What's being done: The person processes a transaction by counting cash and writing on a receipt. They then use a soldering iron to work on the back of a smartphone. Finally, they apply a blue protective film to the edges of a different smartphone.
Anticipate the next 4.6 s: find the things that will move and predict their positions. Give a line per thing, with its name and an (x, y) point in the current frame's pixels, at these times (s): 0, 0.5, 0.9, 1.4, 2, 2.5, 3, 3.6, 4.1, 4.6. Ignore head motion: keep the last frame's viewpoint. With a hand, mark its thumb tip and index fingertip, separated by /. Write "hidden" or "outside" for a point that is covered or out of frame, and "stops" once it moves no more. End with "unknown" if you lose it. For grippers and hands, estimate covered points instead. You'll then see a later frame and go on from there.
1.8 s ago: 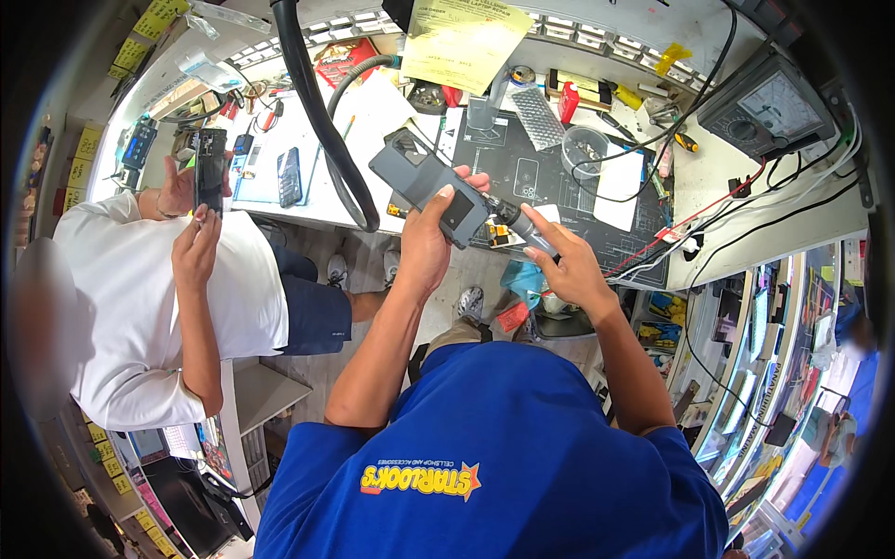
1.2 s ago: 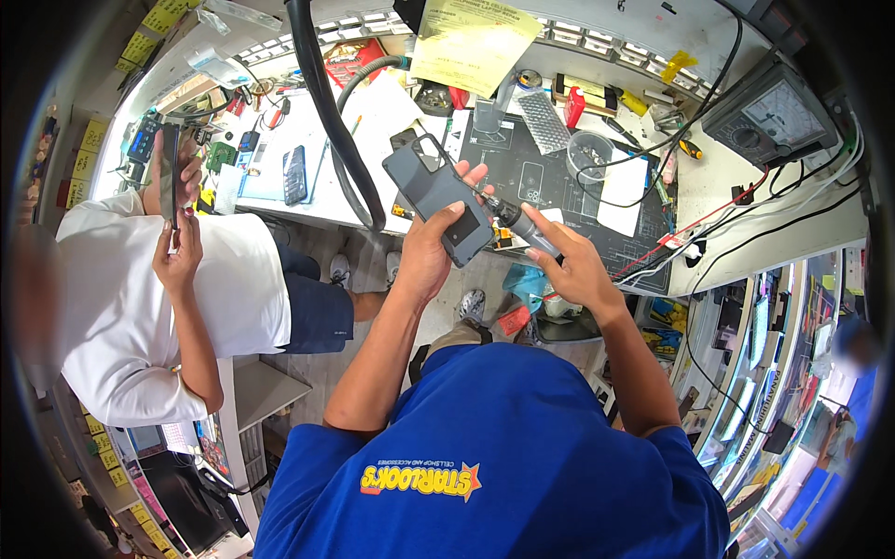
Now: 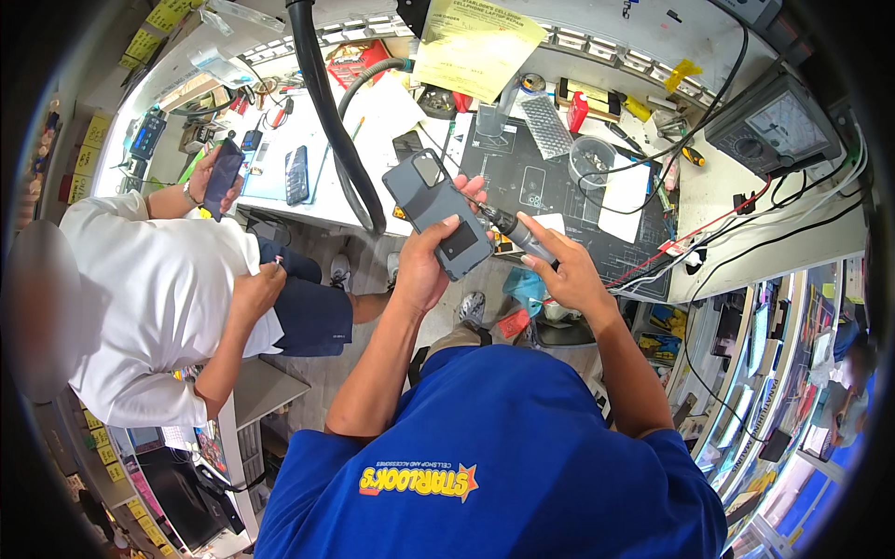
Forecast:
gray phone back cover: (438, 214) (446, 220) (445, 220) (448, 195) (428, 193) (420, 195) (421, 197) (422, 200) (422, 207) (416, 206)
silver and black rotary tool: (524, 238) (525, 243) (548, 219) (532, 228) (534, 272) (534, 268) (538, 260) (537, 254) (535, 249) (532, 248)
left hand: (458, 220)/(462, 179) (464, 223)/(466, 181) (463, 224)/(459, 185) (445, 185)/(454, 173) (467, 187)/(457, 154) (441, 180)/(447, 153) unknown
right hand: (529, 260)/(522, 213) (526, 263)/(522, 215) (531, 248)/(541, 206) (515, 260)/(539, 199) (533, 300)/(537, 248) (535, 290)/(537, 242) (538, 283)/(541, 237) (537, 278)/(539, 233) (537, 271)/(538, 226) (533, 270)/(533, 226)

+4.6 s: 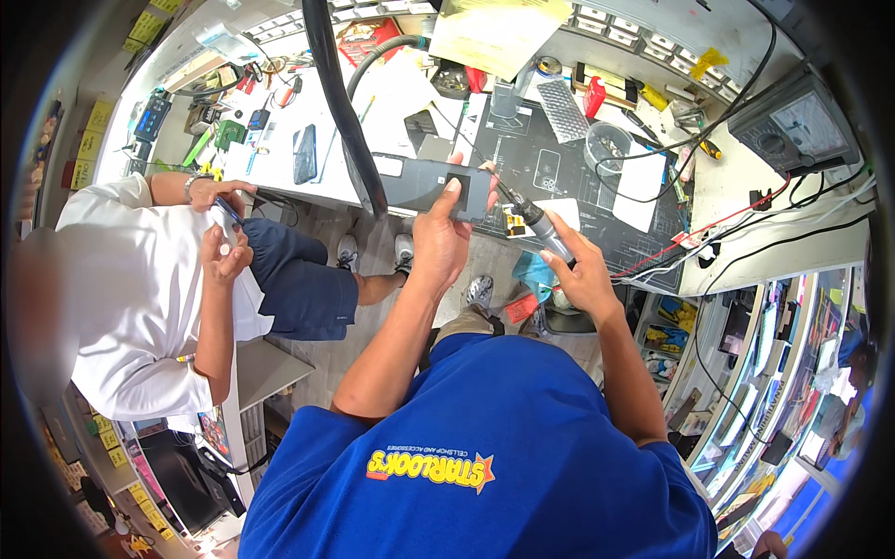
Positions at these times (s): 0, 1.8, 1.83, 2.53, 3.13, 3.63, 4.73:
gray phone back cover: (428, 186) (491, 233) (466, 243) (485, 210) (487, 205) (504, 219) (487, 221)
silver and black rotary tool: (547, 233) (563, 236) (541, 236) (568, 213) (538, 234) (557, 246) (547, 243)
left hand: (459, 181)/(462, 156) (439, 243)/(460, 240) (418, 251)/(445, 245) (490, 172)/(516, 166) (484, 172)/(501, 156) (500, 168)/(516, 157) (478, 189)/(498, 177)
right hand: (547, 256)/(548, 211) (530, 248)/(539, 225) (526, 250)/(537, 224) (546, 235)/(573, 205) (533, 268)/(546, 203) (561, 271)/(561, 223) (555, 263)/(545, 215)

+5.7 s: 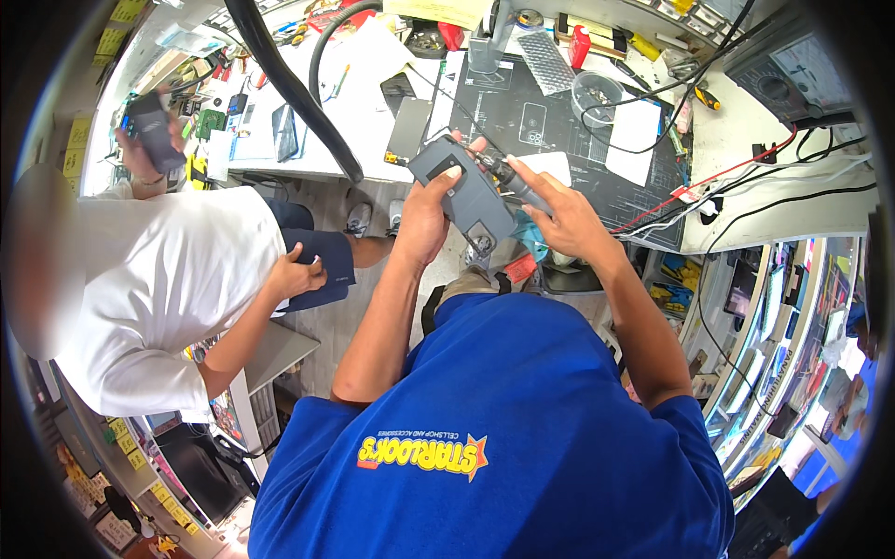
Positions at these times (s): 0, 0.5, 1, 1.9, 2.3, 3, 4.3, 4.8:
gray phone back cover: (461, 191) (450, 200) (451, 207) (445, 208) (440, 217) (440, 213) (409, 167) (432, 149)
silver and black rotary tool: (524, 191) (523, 191) (523, 193) (516, 187) (522, 186) (535, 177) (571, 191) (557, 154)
left hand: (457, 170)/(459, 137) (446, 167)/(453, 131) (446, 176)/(451, 136) (444, 187)/(458, 146) (439, 190)/(456, 139) (433, 179)/(450, 132) (387, 142)/(383, 89) (467, 146)/(490, 102)
right hand: (532, 212)/(513, 159) (532, 211)/(509, 159) (527, 211)/(507, 159) (525, 204)/(508, 154) (536, 203)/(506, 156) (536, 197)/(525, 140) (548, 218)/(573, 141) (526, 171)/(563, 109)

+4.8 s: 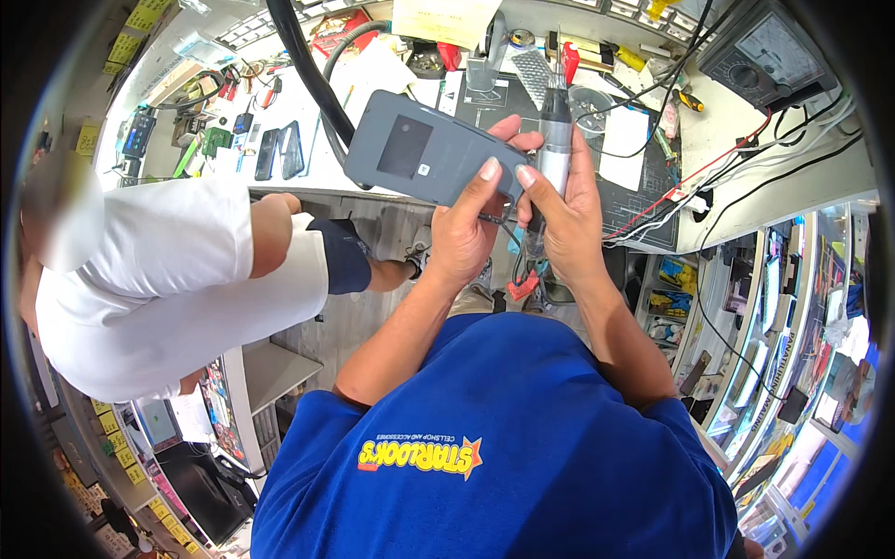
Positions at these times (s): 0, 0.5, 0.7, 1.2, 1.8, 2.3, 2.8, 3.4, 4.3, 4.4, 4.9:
gray phone back cover: (441, 155) (387, 125) (392, 129) (407, 146) (409, 156) (401, 153) (412, 150) (423, 152) (431, 155) (433, 160) (447, 183)
silver and black rotary tool: (554, 157) (542, 197) (547, 198) (555, 193) (547, 191) (541, 197) (544, 199) (548, 196) (534, 178) (534, 176) (545, 173)
left hand: (474, 147)/(491, 112) (436, 120)/(457, 98) (440, 123)/(462, 103) (460, 142)/(481, 123) (461, 154)/(477, 133) (463, 163)/(455, 118) (461, 157)/(466, 122) (473, 162)/(478, 127) (478, 181)/(468, 130) (474, 186)/(462, 132) (475, 207)/(478, 157)
right hand: (527, 172)/(557, 117) (550, 226)/(535, 165) (554, 219)/(540, 160) (565, 212)/(547, 158) (560, 210)/(538, 157) (556, 215)/(528, 157) (556, 223)/(532, 166) (554, 216)/(535, 157) (545, 202)/(524, 139) (547, 200)/(524, 137) (561, 199)/(538, 137)

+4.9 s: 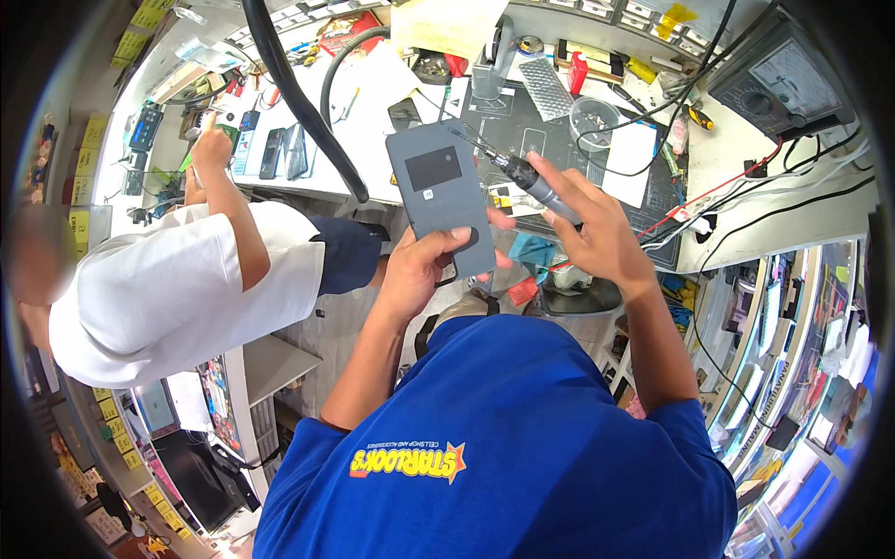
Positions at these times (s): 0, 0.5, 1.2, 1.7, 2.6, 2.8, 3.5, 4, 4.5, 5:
gray phone back cover: (441, 201) (432, 222) (461, 209) (419, 166) (415, 217) (403, 229) (389, 214) (381, 214) (376, 228) (377, 230)
silver and black rotary tool: (543, 193) (550, 196) (560, 159) (538, 225) (535, 203) (545, 199) outside outside (564, 151) outside
left hand: (466, 229)/(475, 174) (447, 254)/(477, 237) (373, 201)/(464, 197) (437, 161)/(453, 122) (428, 230)/(431, 148) (411, 248)/(420, 150) (392, 236)/(423, 161) (382, 232)/(421, 165) (384, 246)/(421, 195) (389, 246)/(427, 189)
right hand: (558, 219)/(536, 156) (569, 221)/(538, 161) (524, 184)/(532, 142) (534, 254)/(536, 185) (539, 229)/(530, 158) (539, 230)/(536, 147) outside (484, 35)/outside (531, 158)/(537, 133) (448, 40)/outside

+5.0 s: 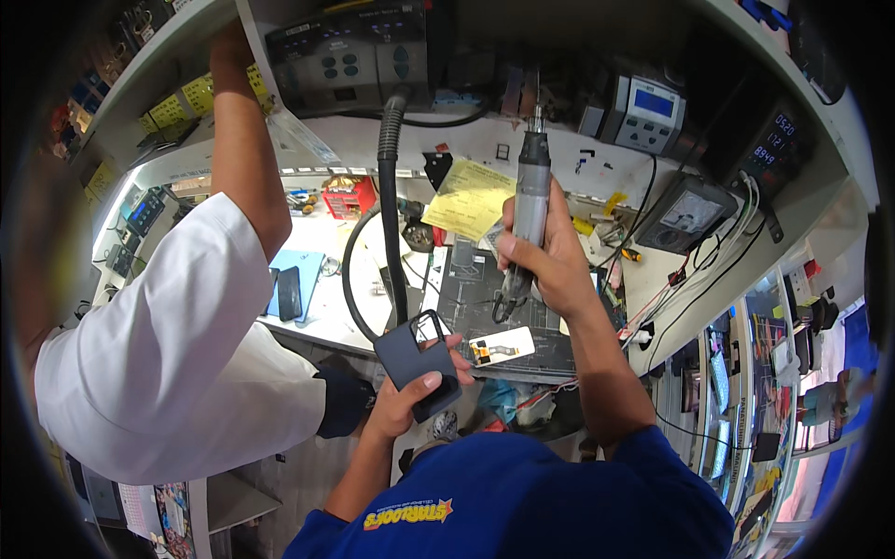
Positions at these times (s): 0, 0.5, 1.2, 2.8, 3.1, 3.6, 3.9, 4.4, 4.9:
gray phone back cover: (418, 366) (411, 374) (340, 435) (405, 428) (400, 420) (389, 407) (388, 399) (378, 395) (390, 398)
silver and black rotary tool: (530, 210) (526, 223) (425, 364) (279, 173) (261, 67) (285, 52) (253, 71) (271, 174) (309, 157)
left hand: (438, 375)/(450, 338) (429, 385)/(440, 341) (346, 448)/(364, 386) (418, 458)/(437, 406) (409, 443)/(429, 400) (397, 434)/(420, 386) (393, 428)/(419, 383) (385, 420)/(409, 377) (392, 417)/(418, 376)
right hand: (500, 239)/(520, 167) (505, 254)/(531, 183) (414, 387)/(409, 359) (257, 193)/(271, 166) (242, 81)/(253, 59) (256, 76)/(285, 38) (235, 104)/(246, 66) (277, 177)/(242, 172) (324, 203)/(309, 194)

